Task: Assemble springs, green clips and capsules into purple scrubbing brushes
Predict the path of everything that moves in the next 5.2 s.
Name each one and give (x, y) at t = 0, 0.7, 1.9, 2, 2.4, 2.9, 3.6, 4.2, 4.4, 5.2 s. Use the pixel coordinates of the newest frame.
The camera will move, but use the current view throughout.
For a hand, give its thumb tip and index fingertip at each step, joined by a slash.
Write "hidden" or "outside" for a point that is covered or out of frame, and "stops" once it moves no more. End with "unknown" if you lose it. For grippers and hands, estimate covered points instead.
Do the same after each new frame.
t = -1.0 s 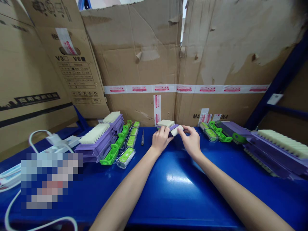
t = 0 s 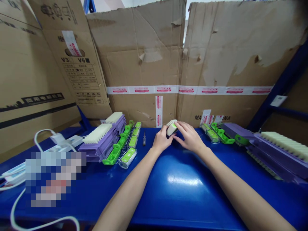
purple scrubbing brush: (171, 126) (178, 129) (182, 133) (182, 133) (183, 134) (184, 134) (183, 134) (183, 133) (183, 133) (179, 133)
cream and green capsule insert: (171, 130) (167, 131) (165, 131) (165, 131) (166, 131) (167, 132) (167, 132) (167, 132) (168, 132) (163, 133)
left hand: (174, 134)/(170, 129) (173, 134)/(171, 130) (169, 132)/(169, 129) (169, 133)/(169, 129) (172, 134)/(169, 127) (175, 138)/(170, 127) (166, 124)/(175, 135) (169, 124)/(173, 135) (167, 123)/(172, 132) (156, 120)/(160, 129)
right hand: (175, 137)/(173, 123) (178, 138)/(172, 125) (177, 137)/(171, 126) (177, 137)/(171, 126) (178, 138)/(172, 126) (177, 137)/(173, 126) (177, 137)/(172, 128) (177, 137)/(171, 128) (177, 136)/(171, 127) (173, 137)/(164, 131)

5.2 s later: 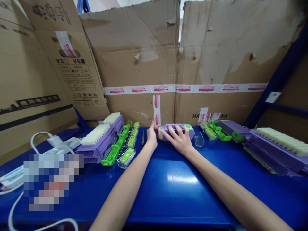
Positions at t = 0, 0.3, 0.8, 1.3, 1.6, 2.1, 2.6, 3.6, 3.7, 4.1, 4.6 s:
purple scrubbing brush: (177, 132) (183, 130) (182, 130) (186, 129) (183, 129) (165, 126) (161, 125) (174, 133) (172, 132) (165, 134) (163, 125)
cream and green capsule insert: (161, 133) (167, 130) (167, 129) (171, 126) (168, 129) (160, 122) (161, 121) (163, 121) (161, 122) (153, 124) (164, 119)
clear plastic capsule cover: (199, 139) (199, 139) (199, 139) (199, 139) (199, 139) (199, 139) (193, 135) (184, 128) (183, 128) (177, 127) (181, 123)
left hand: (154, 120)/(159, 128) (154, 121)/(160, 123) (167, 125)/(169, 127) (173, 130)/(167, 132) (175, 133)/(172, 127) (165, 125)/(160, 119) (165, 125)/(160, 118) (163, 122)/(160, 122) (161, 122)/(159, 123) (162, 121)/(156, 122) (169, 129)/(158, 115)
right hand: (171, 136)/(162, 130) (176, 133)/(168, 126) (177, 133)/(170, 125) (180, 132)/(173, 123) (178, 133)/(172, 125) (180, 132)/(181, 119) (187, 132)/(188, 126) (187, 127)/(187, 128) (186, 128)/(187, 128) (178, 130)/(181, 126) (181, 127)/(186, 125)

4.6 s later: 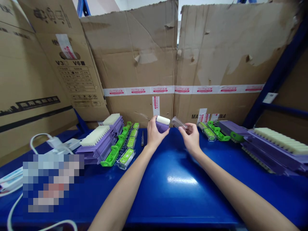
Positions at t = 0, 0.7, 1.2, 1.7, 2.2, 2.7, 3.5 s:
purple scrubbing brush: (162, 126) (163, 131) (163, 132) (163, 132) (173, 128) (173, 128) (179, 130)
cream and green capsule insert: (163, 120) (173, 129) (173, 132) (175, 132) (182, 123) (178, 119) (176, 116)
clear plastic capsule cover: (179, 124) (174, 128) (175, 131) (175, 132) (183, 123) (178, 118) (176, 115)
left hand: (168, 129)/(157, 116) (170, 137)/(169, 123) (169, 140)/(170, 126) (170, 141)/(171, 128) (171, 138)/(167, 124) (174, 137)/(167, 126) (173, 135)/(174, 137)
right hand: (180, 128)/(185, 125) (175, 134)/(177, 122) (173, 138)/(177, 122) (173, 138)/(177, 123) (182, 128)/(190, 116) (180, 130)/(187, 118) (176, 130)/(187, 121)

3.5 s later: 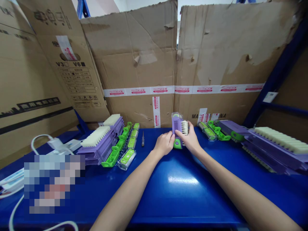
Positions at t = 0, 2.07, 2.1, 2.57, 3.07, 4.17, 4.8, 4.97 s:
purple scrubbing brush: (179, 130) (238, 124) stops
purple scrubbing brush: (279, 145) (279, 145) (279, 145) (250, 129) (238, 122) (173, 133) (167, 130) (167, 130)
green plastic clip: (222, 135) (222, 135) (222, 135) (222, 135) (222, 135) (222, 135) (218, 131) (219, 132)
left hand: (174, 135)/(174, 136) (182, 144)/(180, 137) (182, 144)/(180, 136) (181, 144)/(180, 135) (180, 142)/(178, 132) (179, 140)/(172, 129) (165, 133)/(164, 126) (166, 133)/(164, 126)

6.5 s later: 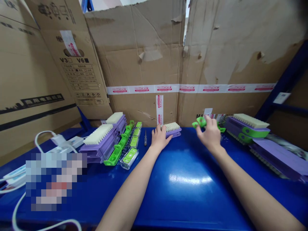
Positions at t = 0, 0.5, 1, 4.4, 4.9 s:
purple scrubbing brush: (170, 131) (170, 131) (180, 133) (175, 136) (175, 136)
green plastic clip: (200, 123) (187, 137) (192, 138) (187, 144) (188, 143)
left hand: (171, 135)/(165, 128) (170, 137)/(163, 125) (179, 143)/(172, 127) unknown
right hand: (199, 125)/(206, 115) (190, 129)/(190, 128) (194, 129)/(192, 128) (186, 128)/(184, 132) (187, 128)/(184, 132)

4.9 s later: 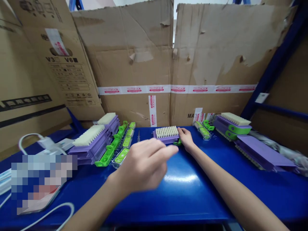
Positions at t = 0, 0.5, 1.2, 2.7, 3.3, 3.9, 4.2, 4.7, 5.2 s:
purple scrubbing brush: (167, 135) (167, 134) (166, 134) (160, 134) stops
green plastic clip: (178, 142) (177, 141) (177, 141) (172, 136) (171, 131) (172, 133) stops
left hand: (160, 162)/(173, 156) (166, 142)/(167, 132) (164, 141)/(166, 132) (166, 140)/(167, 129) (166, 137)/(168, 130) (166, 136)/(169, 131) (166, 139)/(168, 129) (164, 139)/(167, 129) (164, 139)/(170, 128)
right hand: (178, 127)/(175, 131) (177, 127)/(175, 129) (177, 127)/(174, 129) (174, 129)/(171, 126) (164, 133)/(167, 125) (173, 127)/(171, 125) (174, 126)/(171, 126) (172, 126)/(168, 127) (170, 126)/(167, 127)

